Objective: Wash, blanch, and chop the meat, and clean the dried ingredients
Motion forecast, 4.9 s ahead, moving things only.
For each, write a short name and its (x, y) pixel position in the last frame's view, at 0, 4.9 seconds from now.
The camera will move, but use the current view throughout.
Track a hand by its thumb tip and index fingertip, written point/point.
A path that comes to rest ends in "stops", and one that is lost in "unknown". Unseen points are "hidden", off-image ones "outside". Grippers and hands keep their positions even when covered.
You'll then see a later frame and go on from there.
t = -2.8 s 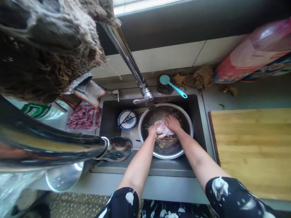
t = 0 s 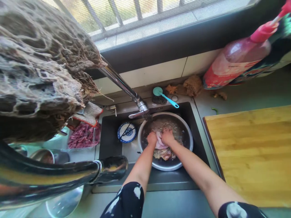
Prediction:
right hand: (161, 135)/(162, 135) (160, 132)/(160, 129)

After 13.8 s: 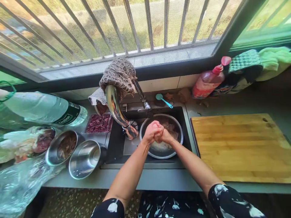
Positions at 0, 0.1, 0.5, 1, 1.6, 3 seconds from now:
pale pink raw meat: (158, 130) (159, 130) (159, 133) (159, 137) hidden (158, 133)
left hand: (163, 130)/(158, 126) (163, 130)/(158, 126) (164, 132)/(159, 128) (159, 134)/(154, 130) unknown
right hand: (156, 137)/(156, 134) (157, 137)/(156, 134) (161, 133)/(161, 135) (165, 135)/(165, 135) (165, 131)/(163, 134) (166, 125)/(163, 124)

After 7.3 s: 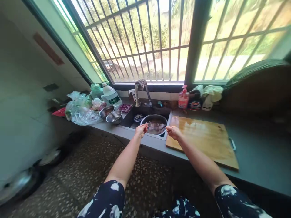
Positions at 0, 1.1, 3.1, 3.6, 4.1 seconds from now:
brown dried ingredients bunch: (156, 127) (151, 125) (151, 126) (150, 126) (143, 119)
left hand: (146, 123)/(145, 125) (147, 124)/(148, 124) (150, 122)/(150, 126) (152, 122)/(153, 124) (143, 117)/(142, 117)
right hand: (164, 128)/(165, 130) (155, 125)/(155, 125) (154, 122)/(155, 121) unknown

